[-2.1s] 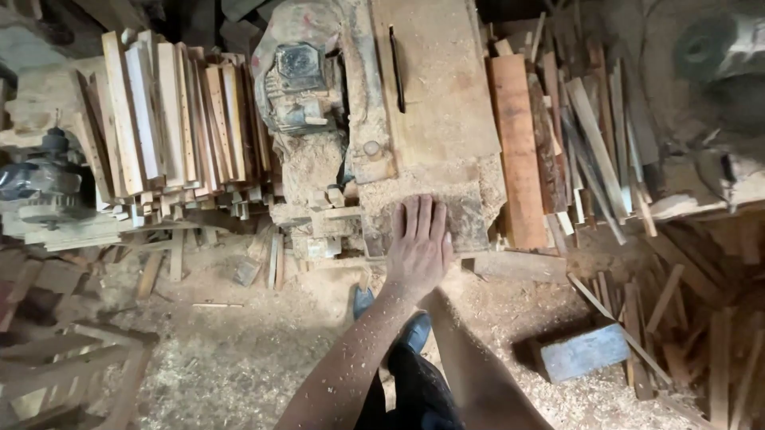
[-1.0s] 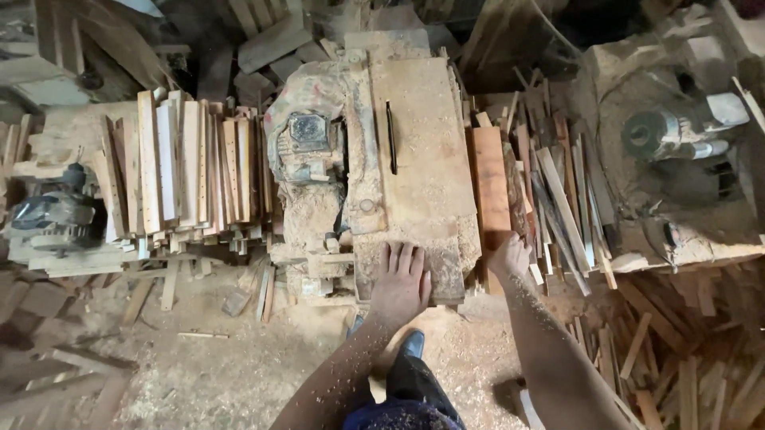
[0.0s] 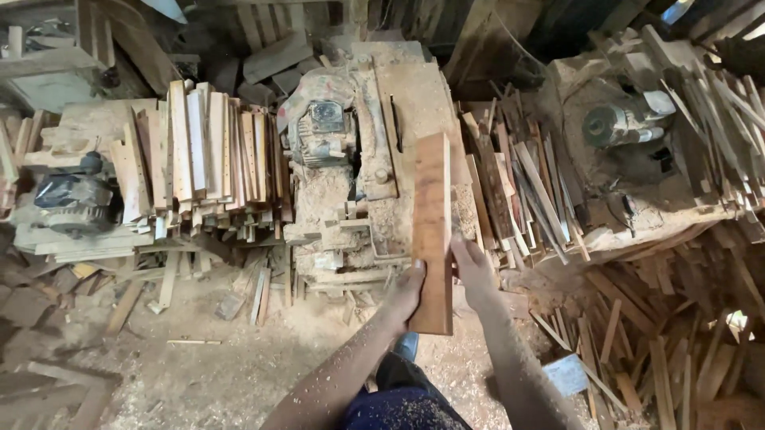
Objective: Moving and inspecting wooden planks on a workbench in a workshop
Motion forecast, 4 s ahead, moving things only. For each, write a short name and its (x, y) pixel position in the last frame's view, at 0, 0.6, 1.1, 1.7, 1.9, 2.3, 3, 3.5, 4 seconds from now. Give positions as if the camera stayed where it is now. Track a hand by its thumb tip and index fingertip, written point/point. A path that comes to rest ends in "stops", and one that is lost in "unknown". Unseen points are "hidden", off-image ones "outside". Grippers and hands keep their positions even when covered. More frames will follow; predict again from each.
reddish-brown wooden plank: (433, 229) (443, 256) (441, 247) (437, 238) (436, 235) (451, 238) (442, 232) (434, 226) (429, 214)
left hand: (424, 262)/(436, 276) (435, 297)/(436, 313) (427, 303)/(431, 310) (432, 284)/(436, 293) (429, 294)/(423, 296) (450, 278)/(442, 291) (438, 272)/(444, 290) (423, 278)/(419, 282) (422, 268)/(416, 273)
right hand: (451, 242)/(447, 250) (402, 265)/(440, 249) (426, 248)/(438, 255) (408, 244)/(445, 220) (394, 252)/(435, 228) (457, 231)/(443, 233) (413, 243)/(447, 219) (400, 231)/(428, 216) (402, 220)/(425, 215)

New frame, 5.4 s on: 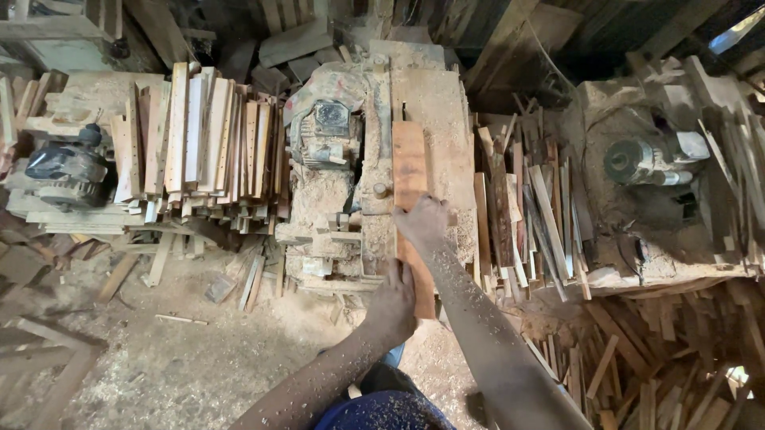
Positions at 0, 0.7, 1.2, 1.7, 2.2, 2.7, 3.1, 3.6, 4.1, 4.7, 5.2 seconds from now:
reddish-brown wooden plank: (412, 213) (411, 198) (409, 188) (411, 177) (408, 170) (409, 165) (410, 157) (409, 149) (410, 137) (411, 127) (411, 119)
left hand: (411, 320)/(408, 262) (404, 303)/(406, 250) (403, 281)/(406, 242) (404, 278)/(405, 229) (403, 269)/(405, 223) (404, 258)/(405, 214) (406, 252)/(404, 209) (407, 242)/(405, 198) (408, 234)/(405, 190) (405, 222)/(403, 188) (415, 211)/(405, 173)
right hand: (394, 211)/(415, 210) (391, 196)/(415, 195) (391, 186)/(414, 187) (391, 175)/(413, 178) (414, 169)/(412, 159) (418, 167)/(422, 164) (418, 161)/(420, 158) (421, 151)/(423, 148) (416, 138)/(418, 135) (415, 135)/(419, 133) (418, 165)/(420, 161)

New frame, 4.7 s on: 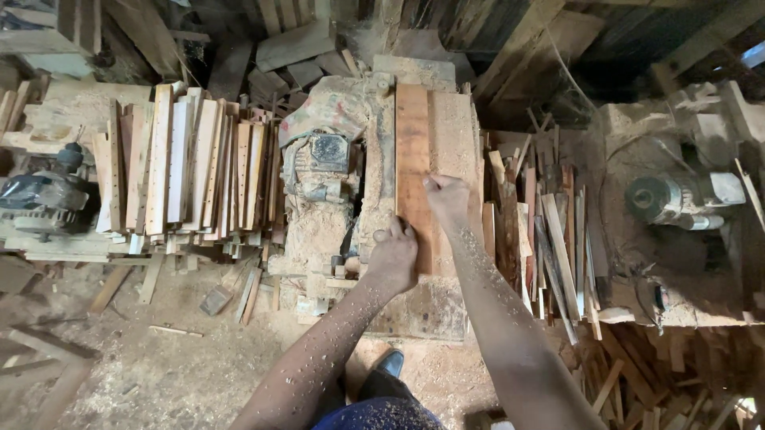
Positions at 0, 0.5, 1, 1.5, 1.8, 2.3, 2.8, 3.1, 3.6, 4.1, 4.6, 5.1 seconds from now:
reddish-brown wooden plank: (414, 173) (414, 165) (416, 161) (415, 154) (415, 148) (414, 145) (412, 143) (411, 137) (411, 130) (411, 124) (411, 117) (412, 108)
left hand: (405, 278)/(404, 239) (416, 270)/(406, 226) (397, 259)/(402, 238) (395, 246)/(401, 228) (397, 239)/(403, 219) (395, 237)/(402, 213) (391, 235)/(403, 208) (391, 234)/(402, 205) (391, 224)/(402, 198) (393, 215)/(402, 189) (396, 207)/(402, 183) (392, 195)/(400, 177)
right hand: (418, 184)/(422, 181) (421, 215)/(423, 209) (422, 209)/(425, 203) (421, 200)/(424, 195) (421, 195)/(424, 189) (423, 190)/(425, 183) (421, 191)/(422, 185) (419, 185)/(422, 177) (418, 176)/(422, 169) (417, 170)/(421, 160) (419, 163)/(422, 155) (419, 153)/(422, 146)

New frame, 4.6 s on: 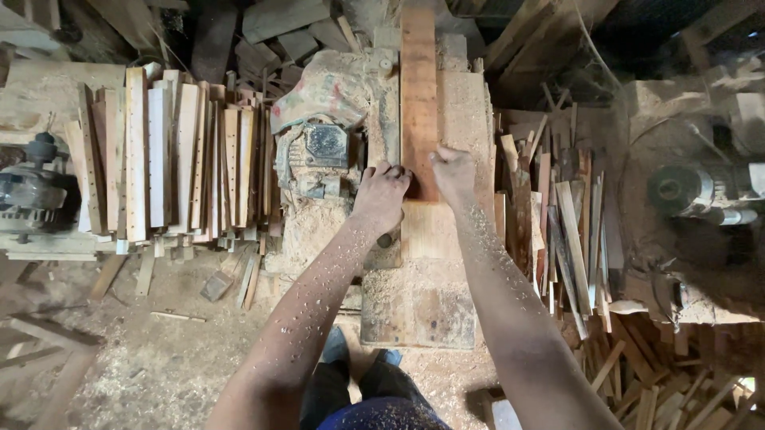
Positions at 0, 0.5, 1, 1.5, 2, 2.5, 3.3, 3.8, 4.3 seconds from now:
reddish-brown wooden plank: (418, 103) (419, 92) (418, 82) (419, 66) (424, 120) (427, 252) outside (452, 376) (426, 344)
left hand: (401, 203)/(408, 176) (396, 190)/(405, 169) (397, 176)/(405, 158) (397, 161)/(406, 145) (417, 217)/(414, 208) (425, 344)/(410, 339) outside outside (428, 400)/(399, 380)
right hand: (428, 156)/(431, 147) (428, 145)/(430, 136) (427, 134)/(428, 125) (426, 118)/(429, 111) (428, 173)/(432, 166) (442, 323)/(438, 327) (509, 419)/(476, 387) (458, 336)/(453, 333) (432, 314)/(436, 301)

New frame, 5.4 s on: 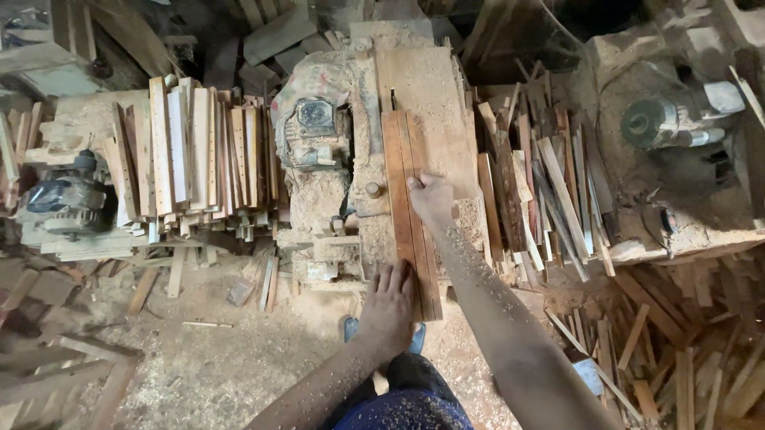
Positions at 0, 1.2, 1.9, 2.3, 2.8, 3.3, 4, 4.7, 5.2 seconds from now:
reddish-brown wooden plank: (409, 209) (400, 140) (398, 108) (396, 90) (395, 80) (395, 69) (392, 58) (391, 49) (396, 86)
left hand: (414, 322)/(411, 269) (402, 238)/(398, 206) (392, 210)/(392, 168) (387, 189)/(391, 149) (388, 171)/(390, 138) (388, 159)/(389, 124) (388, 147)/(387, 110) (389, 137)/(386, 104) (407, 168)/(402, 153)
right hand: (411, 178)/(418, 196) (413, 171)/(419, 166) (413, 162)/(418, 158) (409, 145)/(408, 146) (408, 128)/(408, 131) (408, 119)/(406, 120) (400, 106)/(403, 107) (400, 99)/(405, 99) (404, 139)/(409, 139)

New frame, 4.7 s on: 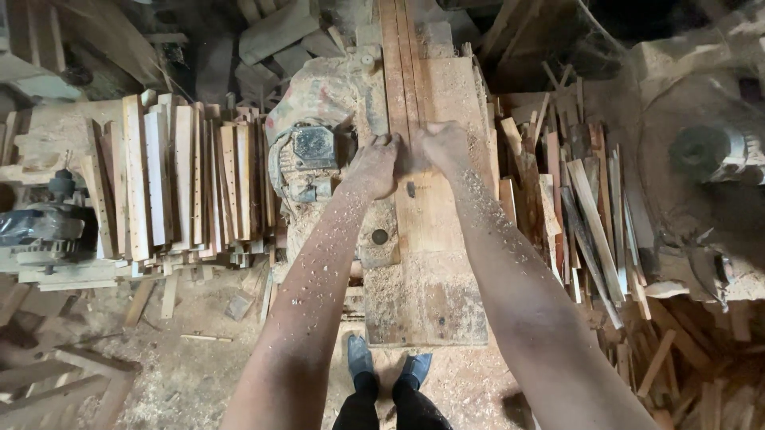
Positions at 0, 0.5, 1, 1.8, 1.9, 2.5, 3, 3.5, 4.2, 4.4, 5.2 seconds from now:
reddish-brown wooden plank: (403, 76) (409, 127) (425, 292) (581, 304) (588, 282) (627, 275) (577, 276) (569, 281) (598, 232) (567, 216) (591, 235)
left hand: (398, 180)/(395, 140) (420, 225)/(414, 203) (437, 393)/(408, 386) (532, 418)/(498, 379) (537, 396)/(508, 360) (556, 410)/(545, 371) (528, 383)/(522, 380) (546, 384)/(527, 374) (586, 351)/(570, 347) (574, 337)/(557, 330) (661, 314)/(616, 304)
right hand: (412, 136)/(417, 134) (417, 193)/(422, 189) (452, 386)/(448, 369) (552, 373)/(535, 381) (576, 348)/(565, 343) (575, 298)/(574, 285) (550, 294)/(555, 282) (542, 297)/(547, 290) (569, 261)/(576, 261) (546, 248)/(548, 238) (646, 317)/(673, 289)

